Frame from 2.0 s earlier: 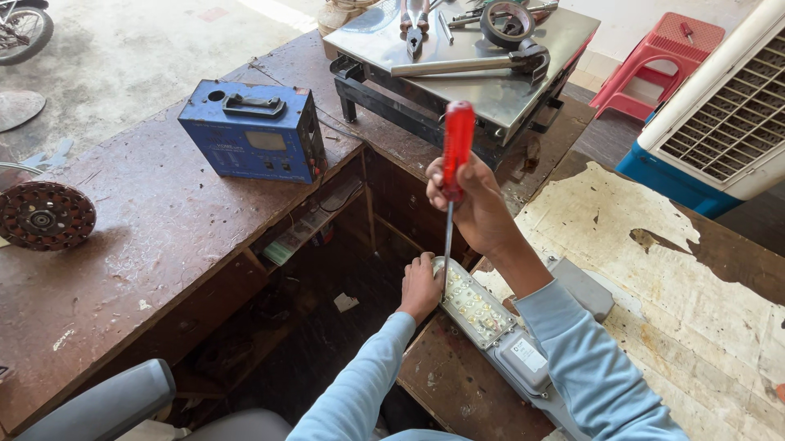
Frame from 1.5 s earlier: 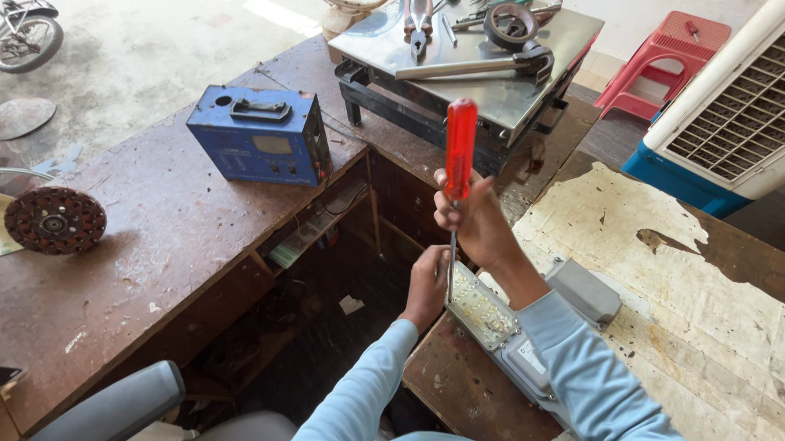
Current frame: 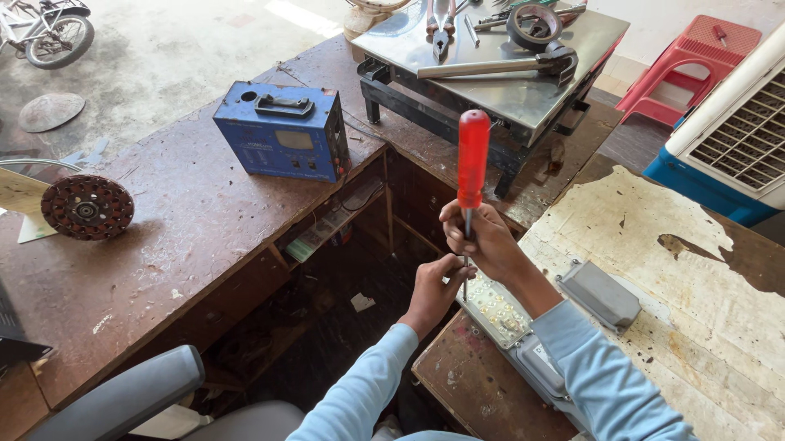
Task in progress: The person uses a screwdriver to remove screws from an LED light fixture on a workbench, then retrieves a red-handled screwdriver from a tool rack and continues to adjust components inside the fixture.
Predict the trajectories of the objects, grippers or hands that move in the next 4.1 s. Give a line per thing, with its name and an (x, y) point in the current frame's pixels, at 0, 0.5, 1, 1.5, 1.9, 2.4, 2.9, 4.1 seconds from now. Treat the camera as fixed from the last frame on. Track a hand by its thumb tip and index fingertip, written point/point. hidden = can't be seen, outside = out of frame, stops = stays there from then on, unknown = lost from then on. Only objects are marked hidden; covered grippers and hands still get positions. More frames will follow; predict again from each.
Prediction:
large red-handled screwdriver: (469, 202) (479, 203) (467, 203) (451, 197) (470, 191) (495, 184) (496, 188) (497, 194)
left hand: (473, 271)/(462, 271) (479, 273)/(477, 264) (484, 272)/(459, 266) (476, 283)/(455, 279) (465, 301)/(463, 288) (461, 294)/(458, 298) (460, 301)/(453, 295) (467, 295)/(466, 295)
right hand: (467, 204)/(449, 219) (481, 209)/(469, 229) (471, 218)/(460, 216) (470, 210)/(456, 212) (473, 194)/(462, 208) (499, 187)/(484, 202) (500, 191)/(486, 207) (499, 194)/(487, 209)

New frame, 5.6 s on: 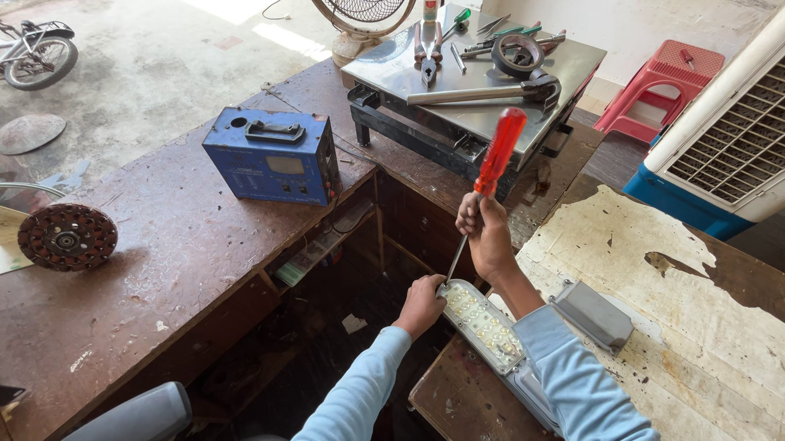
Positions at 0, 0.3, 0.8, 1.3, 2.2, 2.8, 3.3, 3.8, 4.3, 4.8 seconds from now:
large red-handled screwdriver: (483, 191) (463, 187) (459, 188) (449, 189) (423, 193) (440, 190) (444, 187) (442, 193) (469, 186) (469, 201)
left hand: (444, 296)/(448, 274) (450, 264)/(455, 247) (455, 248)/(456, 247) (449, 248)/(446, 250) (455, 243)/(440, 243) (449, 257)/(452, 246) (463, 250)/(458, 242) (480, 264)/(448, 275) (448, 291)/(448, 282) (452, 285)/(445, 279)
right hand: (486, 185)/(474, 210) (467, 179)/(448, 201) (438, 128)/(449, 132) (437, 143)/(435, 150) (419, 191)/(414, 188) (427, 185)/(415, 199) (435, 214)/(440, 210) (444, 222)/(436, 218) (464, 214)/(458, 214) (459, 231)/(453, 231)

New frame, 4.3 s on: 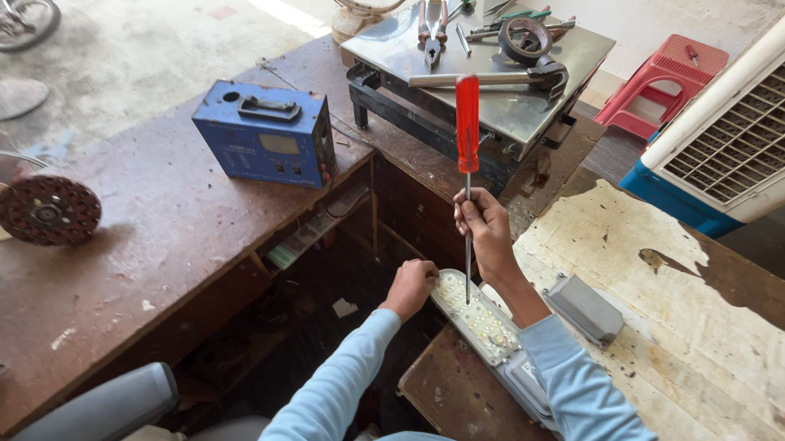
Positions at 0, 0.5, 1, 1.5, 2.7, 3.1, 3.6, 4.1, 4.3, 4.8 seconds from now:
large red-handled screwdriver: (469, 172) (468, 187) (464, 197) (466, 197) (462, 195) (462, 195) (467, 198) (470, 200) (474, 201) (465, 207)
right hand: (462, 201)/(456, 200) (456, 217)/(450, 217) (454, 224)/(450, 224) (456, 225)/(451, 226) (452, 223)/(447, 223) (452, 223)/(448, 224) (455, 225)/(450, 226) (458, 227)/(454, 228) (461, 228)/(457, 230) (460, 236)/(448, 237)

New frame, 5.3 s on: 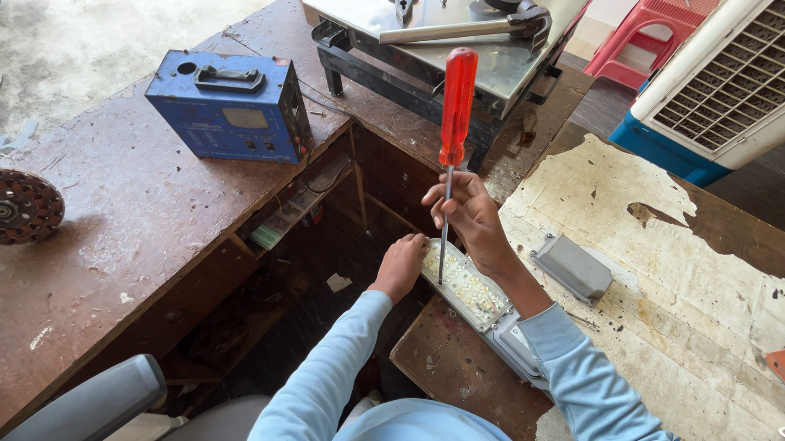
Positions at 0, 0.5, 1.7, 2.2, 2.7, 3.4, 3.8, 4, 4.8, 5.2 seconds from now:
large red-handled screwdriver: (450, 164) (465, 164) (478, 259) (509, 278) (518, 292) (493, 272) stops
left hand: (429, 246)/(428, 240) (419, 245)/(421, 238) (445, 289)/(440, 281) (429, 289)/(431, 286) (441, 285)/(435, 285) (432, 284)/(435, 289) (438, 285)/(437, 287) (444, 285)/(437, 283) (448, 271)/(448, 268) (426, 279)/(428, 284)
right hand: (448, 198)/(443, 184) (464, 189)/(449, 202) (525, 277)/(524, 261) (537, 304)/(547, 304) (527, 294)/(531, 289) (507, 293)/(508, 292) (504, 290)/(504, 294) (488, 286)/(487, 288) (488, 261)/(492, 260) (533, 276)/(536, 273)

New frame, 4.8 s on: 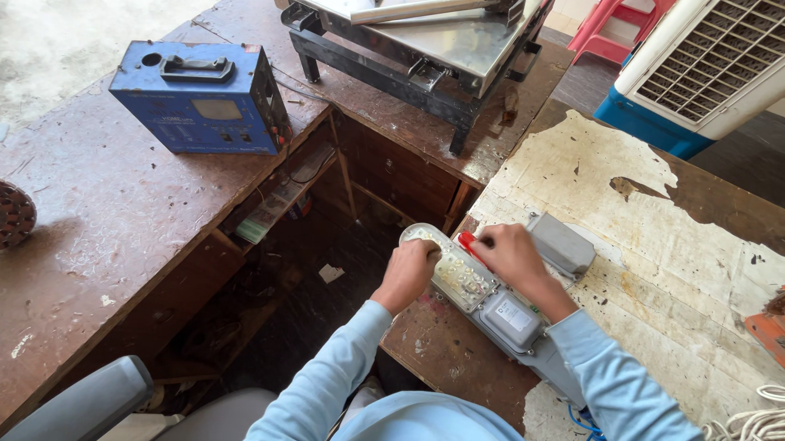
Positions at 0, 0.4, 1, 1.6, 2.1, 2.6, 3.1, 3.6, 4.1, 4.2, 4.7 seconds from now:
large red-handled screwdriver: (477, 252) (477, 252) (499, 254) (512, 153) (494, 172) (496, 173) (501, 169) (447, 180) (443, 176) (447, 172) (460, 158)
left hand: (437, 254)/(437, 252) (416, 264)/(418, 268) (421, 272)/(422, 273) (421, 269)/(423, 256) (418, 266)/(430, 246) (422, 264)/(432, 258) (421, 267)/(432, 260) (433, 251)/(446, 241) (452, 242)/(434, 215) (451, 248)/(438, 225) (422, 273)/(420, 269)
right hand: (475, 243)/(480, 242) (521, 255)/(525, 252) (488, 257)/(495, 251) (492, 141)/(499, 126) (489, 168)/(502, 144) (495, 169)/(507, 144) (495, 167)/(507, 141) (438, 191)/(437, 157) (444, 202)/(424, 192) (440, 204)/(433, 196) (456, 186)/(439, 194)

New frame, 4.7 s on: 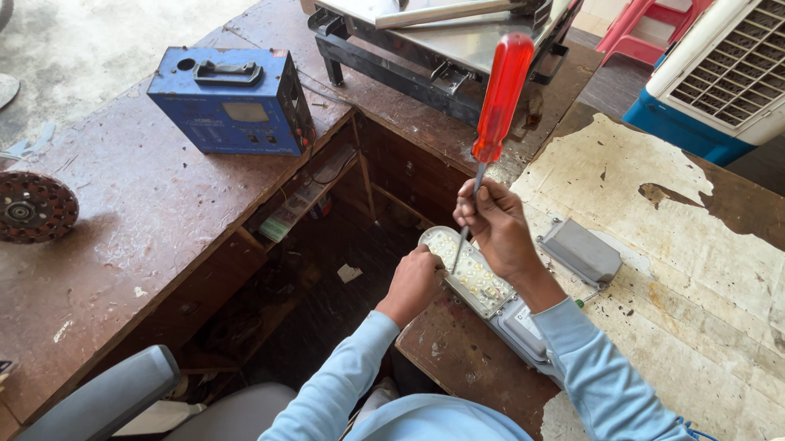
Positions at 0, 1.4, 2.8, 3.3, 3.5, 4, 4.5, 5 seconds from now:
large red-handled screwdriver: (485, 159) (511, 238) (534, 261) stops
small green screwdriver: (563, 316) (563, 316) (531, 242) (508, 229) (507, 229) (506, 233) (507, 238) (493, 238)
left hand: (442, 275)/(440, 271) (434, 232)/(436, 225) (441, 239)/(446, 223) (444, 234)/(447, 221) stops
right hand: (479, 188)/(461, 195) (531, 252)/(537, 249) (530, 239)/(530, 232) (522, 217)/(521, 208) (520, 217)/(519, 208) (520, 220)/(520, 214) (526, 222)/(526, 220) (505, 230)/(516, 234)

